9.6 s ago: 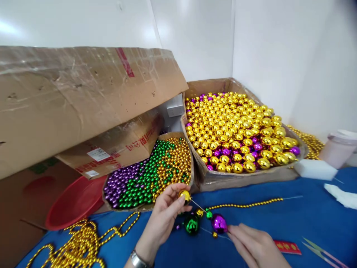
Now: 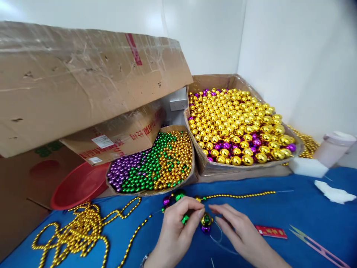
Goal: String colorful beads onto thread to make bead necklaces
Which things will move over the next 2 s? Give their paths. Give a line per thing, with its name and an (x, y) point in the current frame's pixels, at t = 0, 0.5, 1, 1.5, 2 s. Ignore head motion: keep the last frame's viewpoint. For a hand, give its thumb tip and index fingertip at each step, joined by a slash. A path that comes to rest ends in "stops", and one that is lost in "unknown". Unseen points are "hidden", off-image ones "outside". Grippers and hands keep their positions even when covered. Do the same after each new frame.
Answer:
gold, green and purple bead necklace: (197, 201) (196, 199) (196, 201) (179, 203) (178, 202)
long threaded beading needle: (209, 214) (218, 196) (301, 172) (244, 192) (269, 178)
large green bead: hidden hidden hidden (150, 224) (142, 226)
small gold bead: (203, 220) (196, 218) (189, 216) (163, 233) (147, 237)
large purple bead: (205, 227) (200, 216) (200, 216) (167, 240) (151, 246)
large gold bead: (206, 220) (213, 214) (213, 214) hidden hidden
small green bead: (198, 215) (220, 216) (220, 216) (197, 248) hidden
left hand: (202, 212)/(205, 214) (209, 217)/(208, 199) (178, 222)/(190, 211) (195, 257)/(202, 229) (182, 241)/(191, 233)
right hand: (219, 220)/(208, 210) (225, 213)/(215, 211) (291, 194)/(277, 185) (247, 220)/(236, 212) (263, 203)/(256, 200)

